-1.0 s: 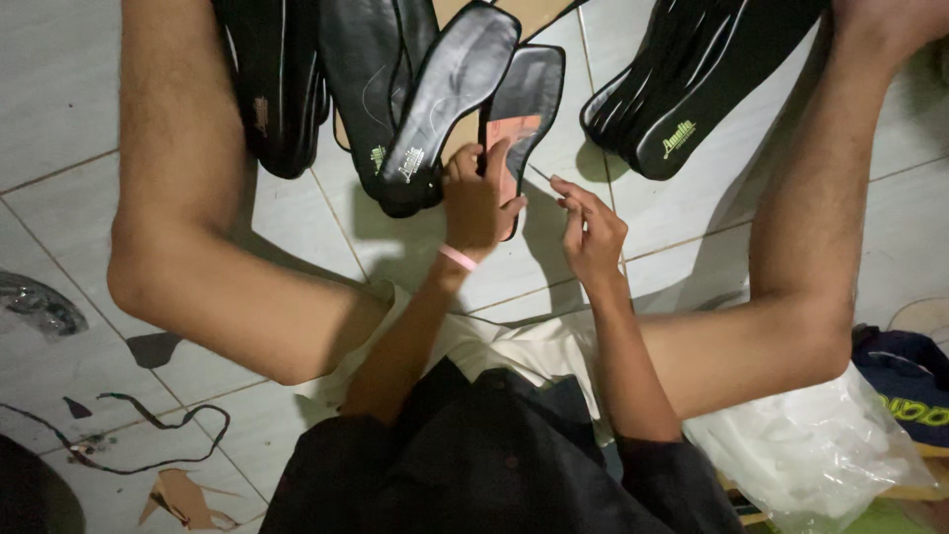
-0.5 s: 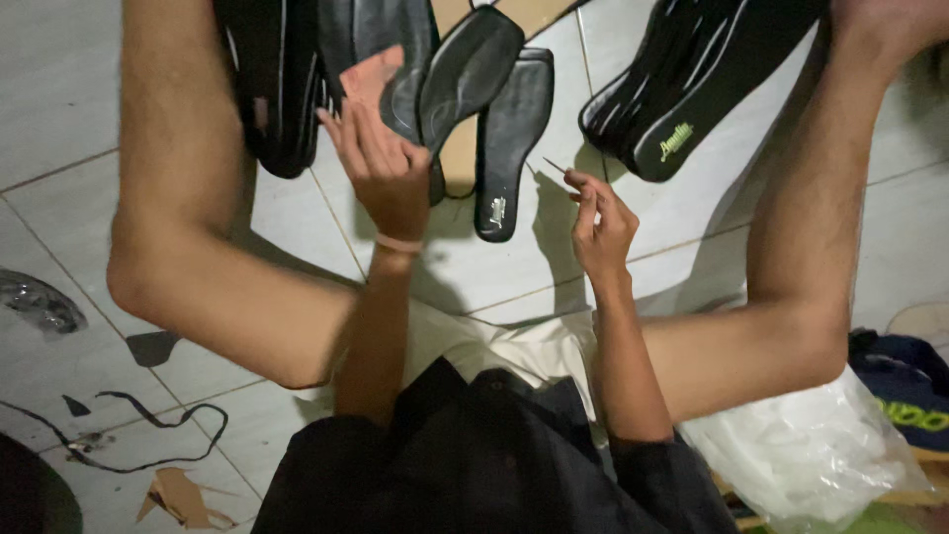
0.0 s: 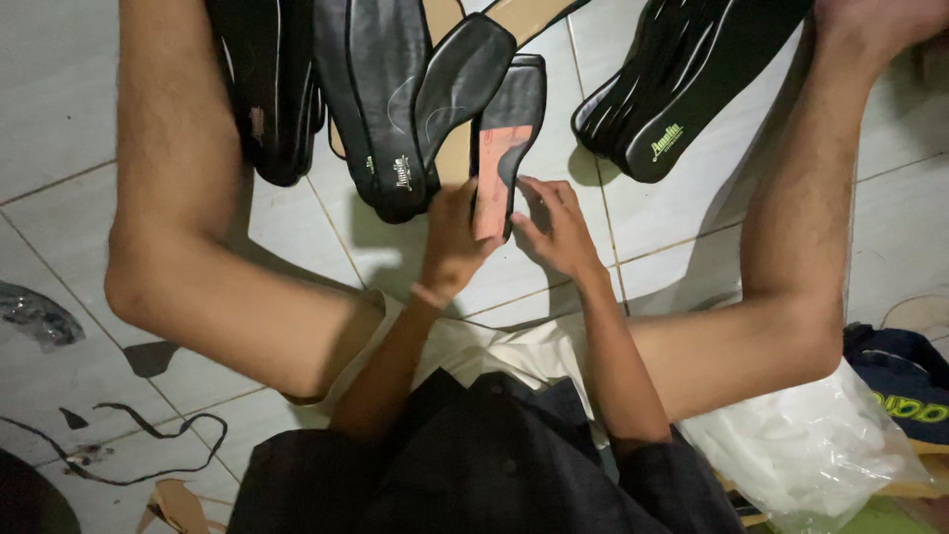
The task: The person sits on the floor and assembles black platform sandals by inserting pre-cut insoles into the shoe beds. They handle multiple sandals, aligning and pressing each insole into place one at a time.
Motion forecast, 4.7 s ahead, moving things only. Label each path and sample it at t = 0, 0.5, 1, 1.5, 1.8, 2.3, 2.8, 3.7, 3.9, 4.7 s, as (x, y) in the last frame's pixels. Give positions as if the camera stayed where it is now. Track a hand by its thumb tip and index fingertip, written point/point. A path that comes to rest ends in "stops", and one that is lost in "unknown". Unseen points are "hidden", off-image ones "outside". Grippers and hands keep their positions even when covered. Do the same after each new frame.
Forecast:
orange paper template: (495, 175) (498, 176) (511, 161) (511, 160) (508, 161) (509, 161) (509, 162) (510, 162) (512, 163) (506, 159)
black insole with logo: (506, 148) (508, 147) (519, 133) stops
left hand: (507, 232)/(480, 162) (500, 235)/(484, 175) (513, 234)/(507, 155) (511, 230)/(508, 160) (513, 226)/(505, 151) (509, 228)/(509, 159) (511, 230)/(512, 157) (508, 184)/(511, 155) (514, 174)/(525, 120) (508, 173)/(538, 97)
right hand: (509, 213)/(517, 172) (501, 224)/(505, 168) (514, 207)/(523, 149) (518, 208)/(525, 155) (508, 216)/(516, 154) (510, 221)/(516, 156) (507, 222)/(515, 154) (518, 192)/(524, 150) (575, 145)/(563, 145) (525, 184)/(510, 155)

